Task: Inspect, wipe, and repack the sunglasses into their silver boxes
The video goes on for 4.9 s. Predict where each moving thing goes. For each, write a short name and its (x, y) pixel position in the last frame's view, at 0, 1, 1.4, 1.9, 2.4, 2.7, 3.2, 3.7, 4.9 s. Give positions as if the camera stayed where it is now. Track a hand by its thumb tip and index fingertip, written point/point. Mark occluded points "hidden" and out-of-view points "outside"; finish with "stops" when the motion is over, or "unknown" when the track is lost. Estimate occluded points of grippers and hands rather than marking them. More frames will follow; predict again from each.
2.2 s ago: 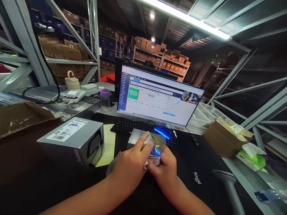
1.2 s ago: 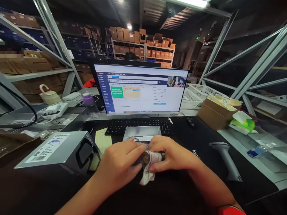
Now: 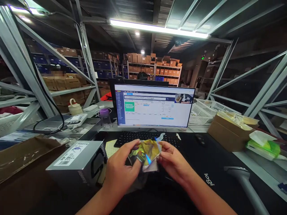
sunglasses with mirrored lens: (144, 153) (159, 159) (159, 163) (160, 165) (157, 160) (153, 160) (147, 160) (153, 152) (146, 165)
pale cleaning cloth: (152, 156) (168, 168) (161, 174) (161, 175) (170, 165) (161, 171) (155, 149) (152, 159) (160, 166)
left hand: (134, 155)/(139, 142) (148, 161)/(151, 150) (147, 163)/(152, 152) (146, 162)/(151, 152) (142, 160)/(148, 148) (139, 160)/(147, 145) (139, 159)/(147, 147) (141, 160)/(149, 150) (136, 156)/(142, 148)
right hand: (160, 153)/(157, 146) (166, 159)/(167, 154) (152, 170)/(160, 163) (160, 169)/(164, 160) (162, 159)/(164, 153) (158, 163)/(161, 154) (161, 165)/(149, 162) (153, 173)/(142, 169) (164, 167)/(162, 163)

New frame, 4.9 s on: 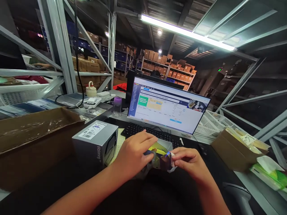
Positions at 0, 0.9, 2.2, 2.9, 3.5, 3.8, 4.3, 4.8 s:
sunglasses with mirrored lens: (159, 156) (165, 140) (170, 147) (167, 145) (170, 151) (172, 154) (172, 173) (169, 167)
pale cleaning cloth: (172, 161) (174, 156) (167, 157) (169, 156) (183, 151) (202, 143) (179, 173) (170, 164)
left hand: (150, 146)/(158, 141) (166, 164)/(164, 149) (156, 151)/(163, 145) (159, 151)/(159, 150) (163, 153)/(163, 150) (163, 156)/(164, 156) (165, 167)/(164, 172) (164, 169)/(163, 173)
right hand: (175, 163)/(174, 159) (174, 156)/(178, 154) (161, 158)/(175, 166) (166, 157)/(176, 165) (186, 145)/(193, 151) (204, 145)/(214, 155) (176, 177)/(191, 179) (167, 170)/(180, 173)

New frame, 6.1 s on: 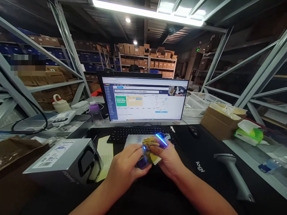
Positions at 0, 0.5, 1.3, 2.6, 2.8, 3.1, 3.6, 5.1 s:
sunglasses with mirrored lens: (152, 148) (152, 147) (152, 147) (139, 153) (138, 145) (126, 136) (121, 140) (174, 127)
pale cleaning cloth: (154, 155) (152, 158) hidden (142, 160) (149, 161) (185, 150) (185, 160) (185, 160)
small translucent plastic sleeve: (167, 154) (167, 154) (167, 154) (167, 154) (167, 154) (167, 154) (167, 154) (181, 148)
left hand: (149, 160)/(145, 155) (145, 158)/(144, 157) (144, 159)/(144, 158) (131, 146)/(142, 146) (131, 140)/(138, 142) (121, 132)/(129, 135) (117, 133)/(124, 135) (179, 157)/(177, 158)
right hand: (150, 147)/(148, 141) (146, 152)/(146, 146) unknown

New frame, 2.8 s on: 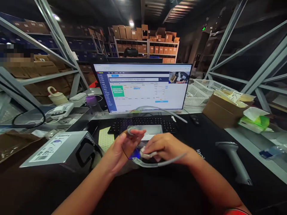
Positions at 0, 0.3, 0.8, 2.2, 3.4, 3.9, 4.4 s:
sunglasses with mirrored lens: (135, 137) (122, 128) (117, 132) (175, 117) (189, 98) (162, 102) (160, 123)
pale cleaning cloth: (147, 153) (186, 139) (187, 149) stops
small translucent plastic sleeve: (168, 144) (168, 144) (168, 144) (181, 137) (133, 124) (131, 121) (128, 124)
left hand: (126, 133)/(136, 134) (116, 124)/(126, 127) (114, 126)/(121, 127) (179, 147)/(177, 148) (131, 125)/(137, 124) (132, 128)/(136, 135) (126, 126)/(132, 129)
right hand: (152, 152)/(143, 157) (186, 139)/(181, 137) (149, 157)/(138, 151) (193, 113)/(189, 111) (188, 114)/(182, 119) unknown

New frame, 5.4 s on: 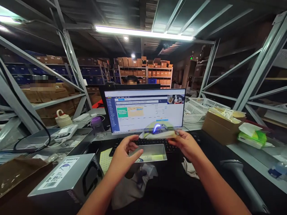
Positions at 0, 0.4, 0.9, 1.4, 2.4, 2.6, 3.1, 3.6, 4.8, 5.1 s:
sunglasses with mirrored lens: (159, 131) (183, 119) (168, 136) (181, 129) (212, 191) (216, 193) outside (193, 196) (179, 209) (180, 207)
grey drawstring pouch: (133, 185) (151, 172) (141, 177) (156, 182) (164, 174) (175, 181) (171, 176) (166, 172) (160, 178) (163, 198)
small translucent plastic sleeve: (145, 136) (172, 119) hidden hidden hidden hidden hidden hidden hidden hidden
left hand: (141, 147)/(137, 138) (150, 171)/(143, 176) (133, 178)/(133, 180) (153, 189)/(161, 189) (172, 182)/(173, 190) (171, 180)/(172, 186) (176, 187)/(178, 195) (177, 191)/(178, 201) (158, 194)/(158, 204) (171, 182)/(167, 173)
right hand: (173, 134)/(170, 133) (194, 123)/(192, 123) (179, 134)/(177, 133) (195, 130)/(193, 127) (238, 205)/(231, 196) (240, 210)/(232, 200) outside (211, 214)/(204, 204) outside/(189, 209) outside

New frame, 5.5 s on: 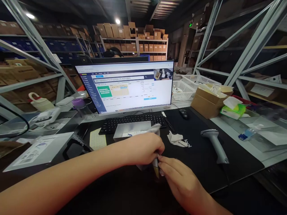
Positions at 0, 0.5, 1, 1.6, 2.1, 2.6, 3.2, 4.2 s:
sunglasses with mirrored lens: (157, 170) (154, 169) (154, 167) (150, 170) hidden hidden hidden hidden
grey drawstring pouch: (149, 162) (140, 166) (140, 155) (134, 158) (127, 162) (129, 166) (116, 172) (117, 161)
left hand: (154, 154)/(158, 161) (152, 148)/(164, 150) (143, 175)/(136, 186) (130, 180)/(136, 186) (124, 193)/(127, 187) (122, 166)/(126, 168) (93, 174)/(98, 182) (85, 190)/(91, 197)
right hand: (169, 171)/(158, 167) (164, 169)/(158, 173) (158, 178)/(152, 176) (158, 173)/(153, 170) (145, 166)/(138, 172) (141, 162)/(139, 170) (131, 165)/(118, 169) (149, 119)/(156, 123)

